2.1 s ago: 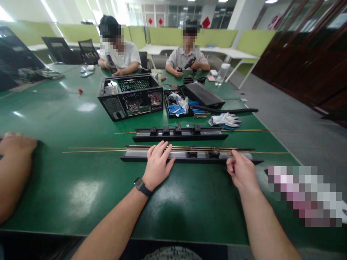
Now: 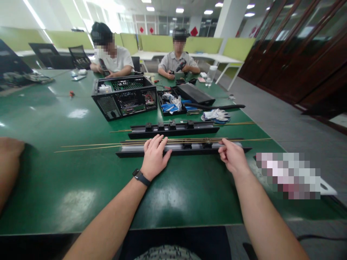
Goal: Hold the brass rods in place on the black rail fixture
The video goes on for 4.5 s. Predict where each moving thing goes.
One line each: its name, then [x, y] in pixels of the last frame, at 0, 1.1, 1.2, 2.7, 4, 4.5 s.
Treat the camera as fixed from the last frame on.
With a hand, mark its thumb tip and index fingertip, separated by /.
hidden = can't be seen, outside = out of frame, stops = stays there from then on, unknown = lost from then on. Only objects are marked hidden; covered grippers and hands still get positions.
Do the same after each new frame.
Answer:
thin brass rod: [168, 143] [176, 143] [176, 143] [184, 143] [189, 142] [193, 142]

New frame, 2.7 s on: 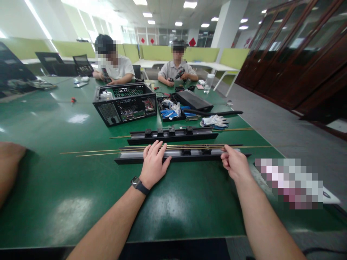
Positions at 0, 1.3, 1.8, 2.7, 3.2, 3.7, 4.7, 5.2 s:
thin brass rod: [183, 149] [188, 148] [192, 148] [198, 148] [202, 148] [203, 148] [203, 148] [206, 148]

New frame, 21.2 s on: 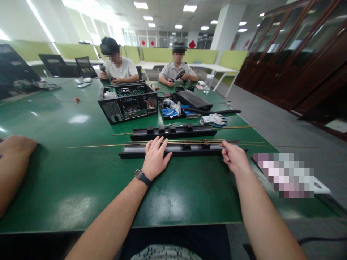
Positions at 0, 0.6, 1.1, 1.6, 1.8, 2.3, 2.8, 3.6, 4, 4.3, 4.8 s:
thin brass rod: [209, 144] [209, 144] [208, 144] [207, 144] [205, 144] [204, 144] [203, 144] [200, 143] [199, 144] [196, 144] [193, 144]
right hand: [223, 140]/[222, 144] [223, 140]/[223, 144] [224, 141]/[222, 144] [224, 141]/[223, 144] [221, 140]/[221, 144] [222, 141]/[222, 144] [221, 140]/[221, 144] [219, 140]/[218, 144] [220, 140]/[219, 144] [217, 140]/[215, 145] [215, 140]/[214, 144]

